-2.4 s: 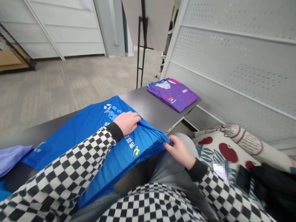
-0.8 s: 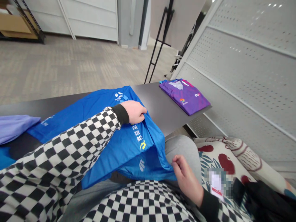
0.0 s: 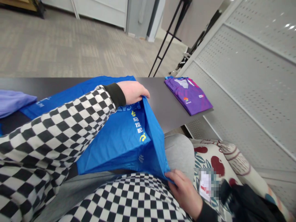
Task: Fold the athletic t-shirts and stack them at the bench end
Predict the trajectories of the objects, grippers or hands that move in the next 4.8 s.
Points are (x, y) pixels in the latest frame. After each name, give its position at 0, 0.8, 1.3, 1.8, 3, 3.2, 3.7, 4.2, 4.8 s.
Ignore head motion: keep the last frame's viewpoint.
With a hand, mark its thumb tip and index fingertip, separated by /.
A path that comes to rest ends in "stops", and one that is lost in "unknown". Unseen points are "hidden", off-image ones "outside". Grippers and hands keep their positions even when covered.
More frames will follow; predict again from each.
blue marathon t-shirt: (119, 128) (116, 124) (116, 123) (113, 122) (129, 113) (130, 114) (127, 116) (132, 115) (135, 116)
left hand: (140, 98)/(148, 98) (134, 94)/(125, 94) (128, 93)/(121, 95) (119, 86)/(117, 83) (119, 101)/(112, 103) (120, 106)/(113, 107) (108, 104)/(99, 96) (115, 97)/(110, 101) (124, 102)/(121, 95)
right hand: (170, 180)/(164, 176) (152, 157)/(147, 156) (145, 160)/(143, 153) (145, 91)/(142, 90) (130, 87)/(129, 81) stops

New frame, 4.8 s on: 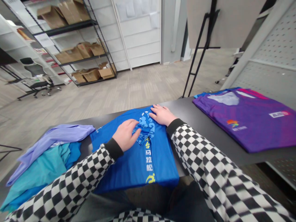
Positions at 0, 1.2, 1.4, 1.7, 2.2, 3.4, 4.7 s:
blue marathon t-shirt: (136, 149) (140, 142) (140, 142) (140, 142) (140, 142) (144, 151) (154, 139)
left hand: (141, 131)/(140, 124) (148, 155)/(152, 139) (145, 149)/(147, 140) (139, 138)/(139, 125) (122, 127)/(120, 119) (98, 127)/(94, 131) (131, 115)/(133, 114)
right hand: (150, 114)/(150, 109) (150, 114)/(151, 108) (150, 114)/(150, 108) (149, 114)/(150, 108) (148, 115)/(150, 107) (167, 100)/(167, 93) (156, 115)/(156, 116)

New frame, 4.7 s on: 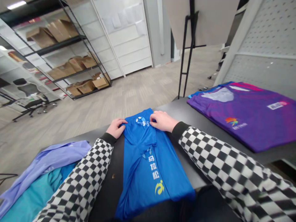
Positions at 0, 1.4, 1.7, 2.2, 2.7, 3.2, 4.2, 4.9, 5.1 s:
left hand: (125, 125)/(127, 124) (125, 119)/(127, 117) (145, 136)/(149, 127) (145, 136)/(151, 127) (148, 141)/(152, 129) (149, 141)/(153, 128) (148, 144)/(153, 131) (151, 140)/(151, 139) (151, 141)/(152, 138)
right hand: (151, 122)/(152, 122) (157, 122)/(162, 123) (158, 122)/(162, 123) (158, 125)/(161, 126) (121, 202)/(125, 201) (124, 202)/(126, 188) outside (155, 220)/outside (158, 219)/outside

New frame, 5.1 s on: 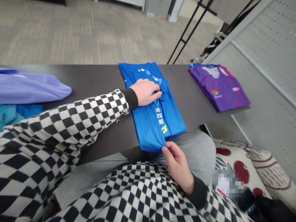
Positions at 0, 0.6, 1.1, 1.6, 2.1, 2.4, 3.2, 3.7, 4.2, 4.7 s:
blue marathon t-shirt: (155, 109) (155, 106) (154, 106) (153, 107) (155, 108) (152, 108) (150, 106) (151, 108) (156, 120) (165, 139)
left hand: (161, 94)/(157, 93) (143, 120)/(152, 91) (147, 119)/(156, 95) (156, 121)/(162, 101) (155, 120)/(162, 101) (157, 117)/(163, 102) (142, 154)/(138, 145) (145, 152)/(141, 155) (150, 163)/(147, 159) (155, 193)/(145, 188)
right hand: (163, 147)/(161, 151) (161, 144)/(158, 147) (156, 147)/(156, 147) (151, 148)/(149, 146) unknown

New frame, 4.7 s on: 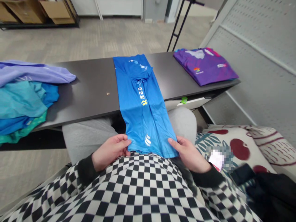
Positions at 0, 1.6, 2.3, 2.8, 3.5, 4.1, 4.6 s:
right hand: (168, 139)/(166, 141) (158, 146)/(164, 153) (161, 139)/(161, 142) (164, 129)/(165, 121) (157, 149)/(158, 151) (158, 151)/(158, 153) (158, 151)/(159, 152)

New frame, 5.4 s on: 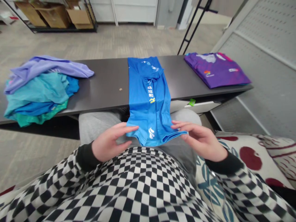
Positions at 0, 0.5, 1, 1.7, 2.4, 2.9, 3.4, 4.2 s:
blue marathon t-shirt: (150, 102) (149, 84) (148, 78) (148, 81) (146, 70) (145, 83) (144, 67) (147, 89)
left hand: (132, 142)/(139, 129) (132, 105)/(137, 103) (135, 52)/(138, 52) (131, 53)/(130, 50) (131, 98)/(139, 88) (127, 104)/(135, 105) (104, 80)/(117, 56) (131, 59)/(134, 59)
right hand: (181, 134)/(179, 133) (190, 92)/(185, 97) (163, 51)/(158, 51) (154, 54)/(155, 52) (163, 91)/(156, 82) (172, 99)/(163, 96) (190, 80)/(184, 70) (158, 60)/(156, 61)

